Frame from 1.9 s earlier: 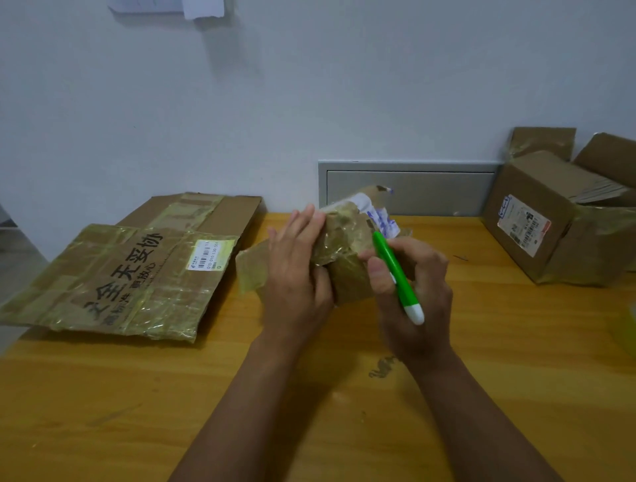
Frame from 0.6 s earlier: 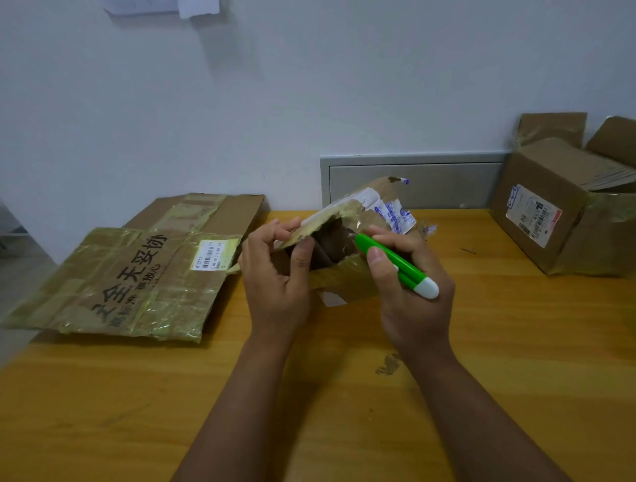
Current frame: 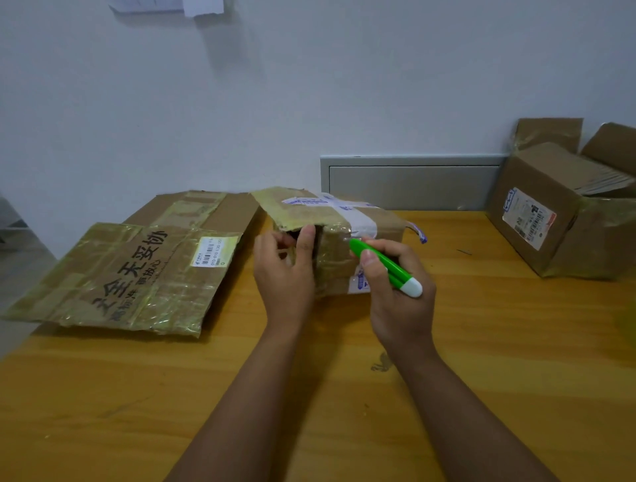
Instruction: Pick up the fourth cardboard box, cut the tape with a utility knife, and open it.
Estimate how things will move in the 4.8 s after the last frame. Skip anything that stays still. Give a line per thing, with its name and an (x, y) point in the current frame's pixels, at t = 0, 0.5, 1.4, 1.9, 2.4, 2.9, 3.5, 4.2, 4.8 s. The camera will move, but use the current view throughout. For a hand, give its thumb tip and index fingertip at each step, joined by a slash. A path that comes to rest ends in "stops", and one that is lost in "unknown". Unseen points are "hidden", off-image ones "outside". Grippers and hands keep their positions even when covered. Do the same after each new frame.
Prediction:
cardboard box with white and blue tape: (333, 241) (337, 238) (330, 232) (332, 233) (331, 236) (332, 232) (332, 232) (332, 233) (346, 235)
green utility knife: (385, 266) (385, 265) (368, 269) (370, 273) (372, 270) (372, 270) (357, 272) (362, 296) (367, 264)
left hand: (307, 223)/(298, 241) (342, 299)/(322, 216) (336, 285)/(306, 211) (339, 290)/(312, 219) (339, 294)/(315, 224) (313, 254)/(318, 250) (313, 256)/(316, 255) (307, 255)/(310, 254) (319, 260)/(324, 260)
right hand: (367, 252)/(367, 244) (371, 252)/(368, 243) (350, 256)/(349, 242) (354, 258)/(351, 248) (353, 255)/(350, 254) (354, 258)/(351, 250) (340, 263)/(339, 258) (341, 285)/(345, 286) (350, 250)/(347, 239)

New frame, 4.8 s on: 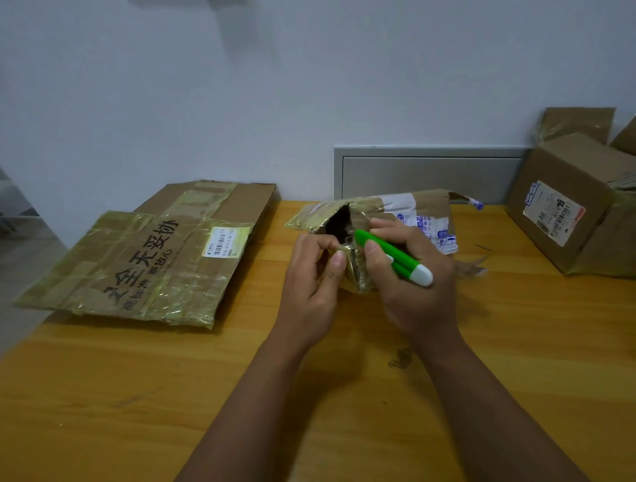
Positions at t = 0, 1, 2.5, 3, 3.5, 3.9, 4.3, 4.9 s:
cardboard box with white and blue tape: (370, 227) (366, 230) (346, 249) (347, 247) (352, 236) (359, 235) (343, 246) (330, 232)
green utility knife: (393, 257) (399, 274) (426, 273) (408, 259) (416, 259) (424, 247) (441, 237) (436, 228)
left hand: (341, 252)/(345, 252) (333, 249)/(336, 254) (346, 300)/(344, 269) (384, 284)/(362, 273) (379, 256)/(371, 239) (352, 214)/(367, 226) (312, 226)/(285, 221) (267, 242)/(250, 226)
right hand: (375, 242)/(372, 230) (381, 261)/(378, 267) (390, 280)/(401, 252) (398, 264)/(404, 236) (406, 258)/(394, 263) (357, 267)/(411, 236) (396, 250)/(415, 247) (400, 236)/(407, 240)

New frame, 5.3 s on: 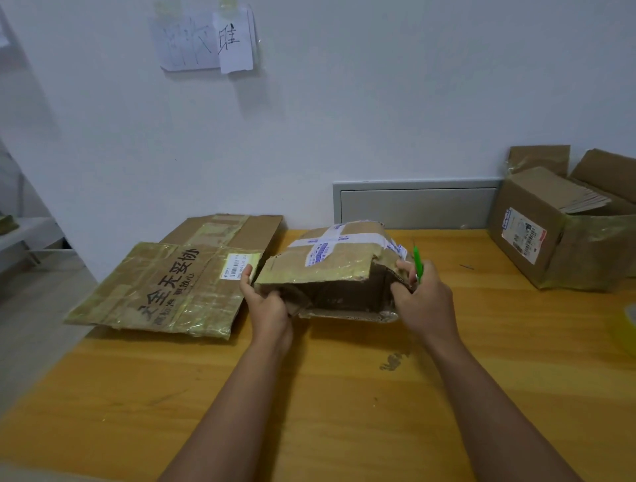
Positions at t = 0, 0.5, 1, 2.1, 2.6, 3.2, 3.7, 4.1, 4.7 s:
cardboard box with white and blue tape: (336, 270) (336, 270) (327, 278) (360, 311) (360, 306) (357, 300) (362, 295) (369, 280) (340, 249)
green utility knife: (417, 263) (413, 254) (372, 272) (379, 284) (377, 288) (381, 284) (389, 277) (395, 279) (388, 273)
left hand: (281, 292)/(253, 261) (284, 275)/(278, 273) (291, 289)/(296, 271) (353, 299)/(343, 276) (363, 304)/(338, 282) (388, 328)/(351, 286) (395, 341)/(361, 289) (342, 316)/(312, 276) (276, 276)/(276, 242)
right hand: (395, 282)/(405, 261) (374, 268)/(405, 267) (357, 289)/(370, 284) (374, 299)/(384, 286) (381, 297)/(385, 293) (380, 293)/(381, 274) (384, 290)/(396, 278) (377, 302)/(406, 275) (350, 292)/(380, 266)

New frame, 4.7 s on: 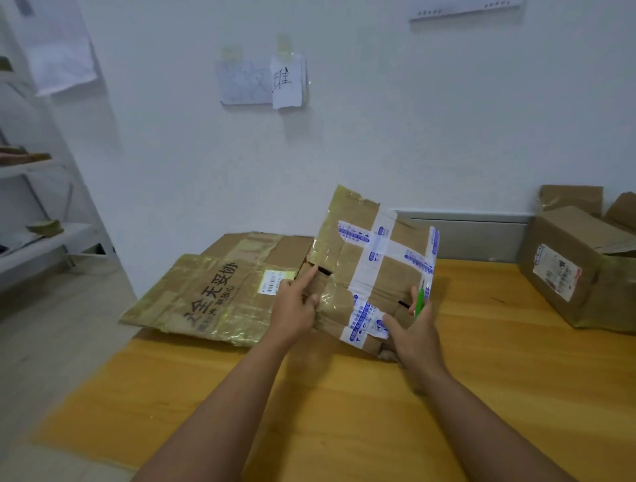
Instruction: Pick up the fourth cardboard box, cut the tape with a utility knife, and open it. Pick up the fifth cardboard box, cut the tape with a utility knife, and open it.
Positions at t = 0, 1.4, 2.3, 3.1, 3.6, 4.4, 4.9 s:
cardboard box with white and blue tape: (370, 273) (238, 259) (246, 255) stops
green utility knife: (420, 299) (311, 280) (500, 295) outside outside (538, 303) (482, 311)
brown cardboard box with white shipping label: (583, 263) (583, 263) (583, 263) (610, 263) (561, 253) (429, 277) (415, 253)
left hand: (313, 294)/(314, 263) (275, 286)/(256, 268) (441, 300)/(432, 274) (619, 282)/outside (577, 279)/(561, 246) (383, 300)/(377, 287) (370, 270)/(351, 239)
right hand: (383, 315)/(413, 291) (300, 293)/(308, 291) (491, 297)/(494, 309) outside outside/(630, 332) (510, 297)/(525, 279) (449, 311)/(487, 283)

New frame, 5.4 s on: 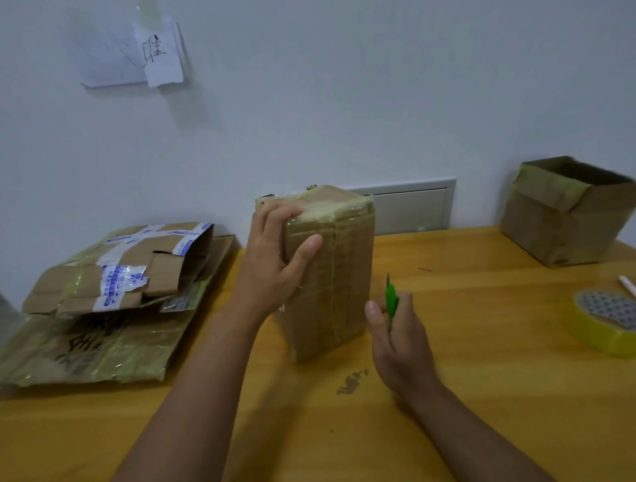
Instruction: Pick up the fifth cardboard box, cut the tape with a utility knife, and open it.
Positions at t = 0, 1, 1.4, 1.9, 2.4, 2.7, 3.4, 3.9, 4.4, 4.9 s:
green utility knife: (391, 299) (319, 254) (321, 257) (316, 264) (317, 273) (318, 286) (322, 295) (321, 305) (329, 308) (326, 317)
brown cardboard box with white shipping label: (320, 270) (289, 263) (289, 261) (290, 261) (294, 261) (295, 262) (299, 262) (294, 267) (301, 264) (301, 262)
left hand: (311, 236)/(304, 208) (274, 227)/(282, 214) (273, 224)/(279, 215) (279, 223)/(279, 215) (282, 223)/(280, 215) (285, 223)/(284, 215) (291, 263)/(261, 233) (293, 283)/(279, 250) (306, 294)/(282, 252) (303, 287)/(279, 250)
right hand: (371, 304)/(376, 313) (280, 263)/(304, 228) (310, 248)/(314, 225) (305, 253)/(308, 238) (306, 258)/(309, 247) (312, 271)/(312, 262) (314, 288)/(315, 273) (313, 297)/(314, 283) (318, 302)/(322, 287) (319, 308)/(322, 298)

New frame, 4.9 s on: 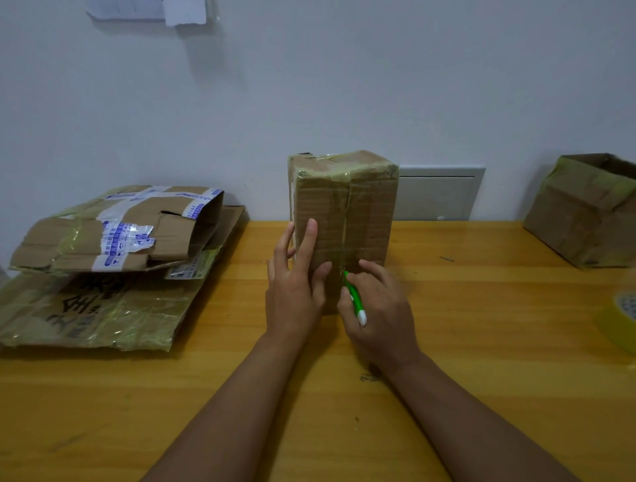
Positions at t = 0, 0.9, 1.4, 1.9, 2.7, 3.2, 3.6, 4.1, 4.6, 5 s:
green utility knife: (354, 297) (370, 273) (377, 276) (371, 293) (386, 268) (389, 270) (405, 237) (399, 265) (391, 274) (407, 253)
brown cardboard box with white shipping label: (342, 231) (341, 201) (352, 193) (339, 191) (349, 191) (335, 210) (346, 220) (361, 222) (368, 219) (367, 226)
left hand: (328, 263)/(310, 218) (322, 250)/(314, 220) (333, 277)/(329, 222) (328, 273)/(313, 218) (338, 249)/(316, 219) (336, 254)/(269, 199) (304, 267)/(275, 188) (338, 241)/(311, 138) (318, 232)/(306, 172) (338, 233)/(319, 190)
right hand: (348, 286)/(349, 277) (361, 267)/(360, 252) (367, 265)/(365, 256) (359, 279)/(360, 274) (374, 262)/(380, 239) (376, 260)/(382, 237) (388, 230)/(400, 203) (380, 252)/(387, 225) (370, 261)/(381, 232) (395, 239)/(403, 208)

